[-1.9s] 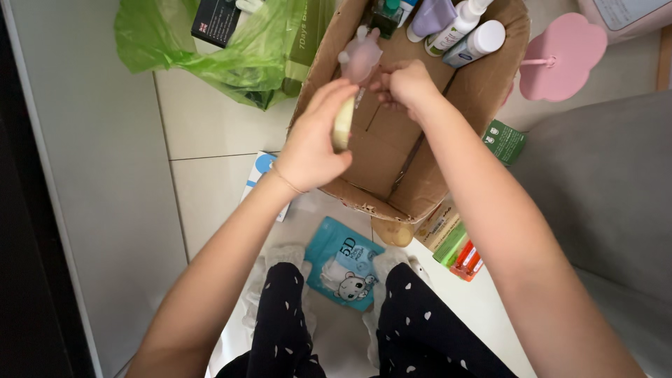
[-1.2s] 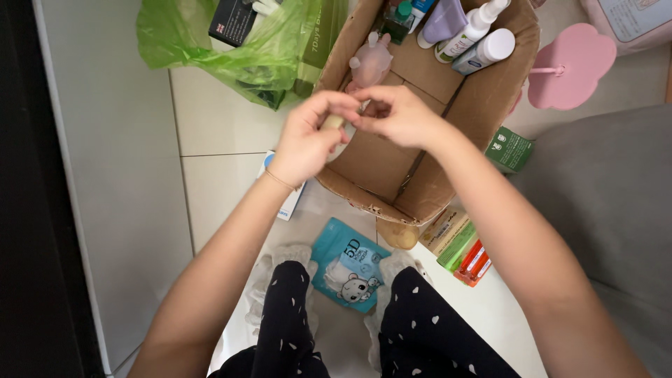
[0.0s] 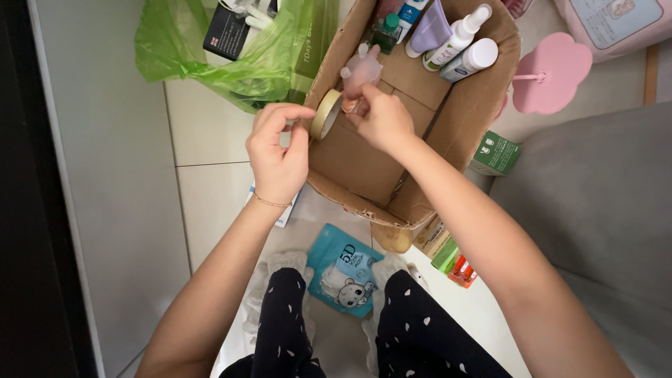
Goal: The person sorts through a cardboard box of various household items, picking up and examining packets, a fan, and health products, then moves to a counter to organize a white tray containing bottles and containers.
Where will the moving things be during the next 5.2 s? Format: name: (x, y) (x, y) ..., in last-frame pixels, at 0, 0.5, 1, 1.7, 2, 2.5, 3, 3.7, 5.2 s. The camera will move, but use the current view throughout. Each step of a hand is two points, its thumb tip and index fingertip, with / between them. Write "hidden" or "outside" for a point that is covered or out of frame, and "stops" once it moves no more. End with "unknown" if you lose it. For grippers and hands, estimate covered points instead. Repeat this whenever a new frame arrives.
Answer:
left hand: (299, 122)/(309, 114) (305, 137)/(323, 123) unknown
right hand: (350, 119)/(351, 100) (381, 128)/(383, 116) unknown

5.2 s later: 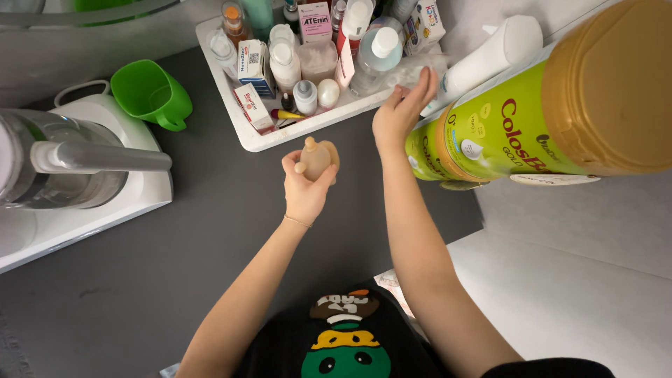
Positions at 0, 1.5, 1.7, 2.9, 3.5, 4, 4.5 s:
beige silicone cup with ears: (317, 159) (388, 116) (409, 90) (413, 64) (399, 67) stops
small clear bag of white pieces: (412, 71) (342, 182) stops
left hand: (333, 165)/(307, 151) (381, 146)/(370, 105) (364, 136)/(352, 106) (311, 136)/(312, 115) (334, 166)/(331, 143) (354, 346)/(363, 334) outside
right hand: (399, 88)/(425, 67) (388, 118)/(408, 109) (400, 99)/(425, 90) (402, 72)/(423, 67) (373, 123)/(414, 97) (408, 359)/(422, 354) outside

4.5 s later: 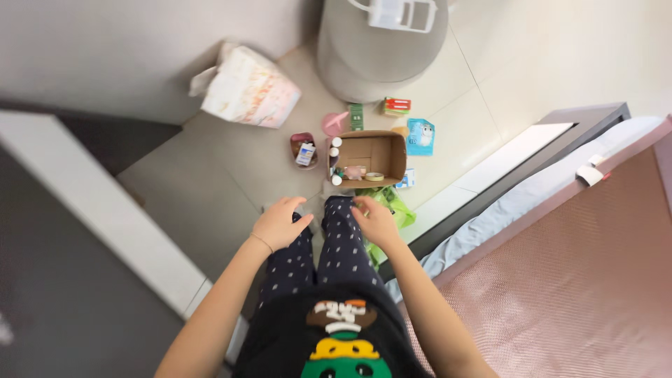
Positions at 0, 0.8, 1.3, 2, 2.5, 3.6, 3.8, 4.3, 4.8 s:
translucent pink silicone cup with ears: (355, 172) (352, 174) (367, 160) (263, 203) (45, 324) outside outside outside outside
left hand: (309, 217)/(302, 202) (335, 176)/(333, 172) (360, 175)/(348, 156) (268, 231)/(253, 224) (18, 359)/(15, 360) outside outside outside outside
right hand: (352, 212)/(355, 202) (356, 183)/(355, 170) (370, 164)/(368, 161) (273, 209)/(268, 201) (1, 329)/(4, 316) outside outside outside outside

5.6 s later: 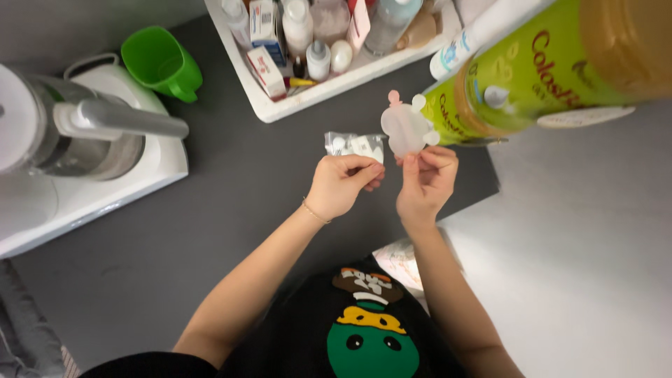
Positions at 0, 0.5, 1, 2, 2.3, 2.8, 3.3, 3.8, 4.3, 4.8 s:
translucent pink silicone cup with ears: (406, 126) (409, 154) (392, 169) (378, 161) (361, 145) (429, 29) (368, 118) (345, 142) (339, 131) (388, 67)
left hand: (378, 169)/(381, 170) (383, 229)/(383, 215) (385, 199)/(381, 196) (384, 180)/(379, 176) (359, 159)/(362, 157) (332, 163)/(329, 154) (364, 142)/(367, 122) (346, 159)/(343, 154) (342, 149)/(340, 146) (382, 128)/(377, 81)
right hand: (409, 159)/(422, 157) (413, 182)/(427, 180) (401, 195)/(413, 193) (398, 183)/(401, 182) (372, 172)/(384, 161) (411, 48)/(419, 50) (388, 116)/(400, 115) (404, 44)/(425, 10) (397, 47)/(426, 11) (394, 79)/(400, 65)

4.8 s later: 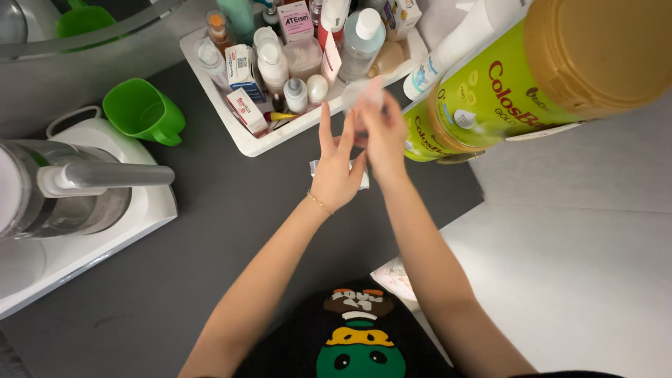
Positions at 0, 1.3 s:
translucent pink silicone cup with ears: (363, 98) (402, 45)
left hand: (363, 155)/(353, 113) (349, 212)/(334, 183)
right hand: (370, 109)/(374, 94) (380, 59)/(418, 29)

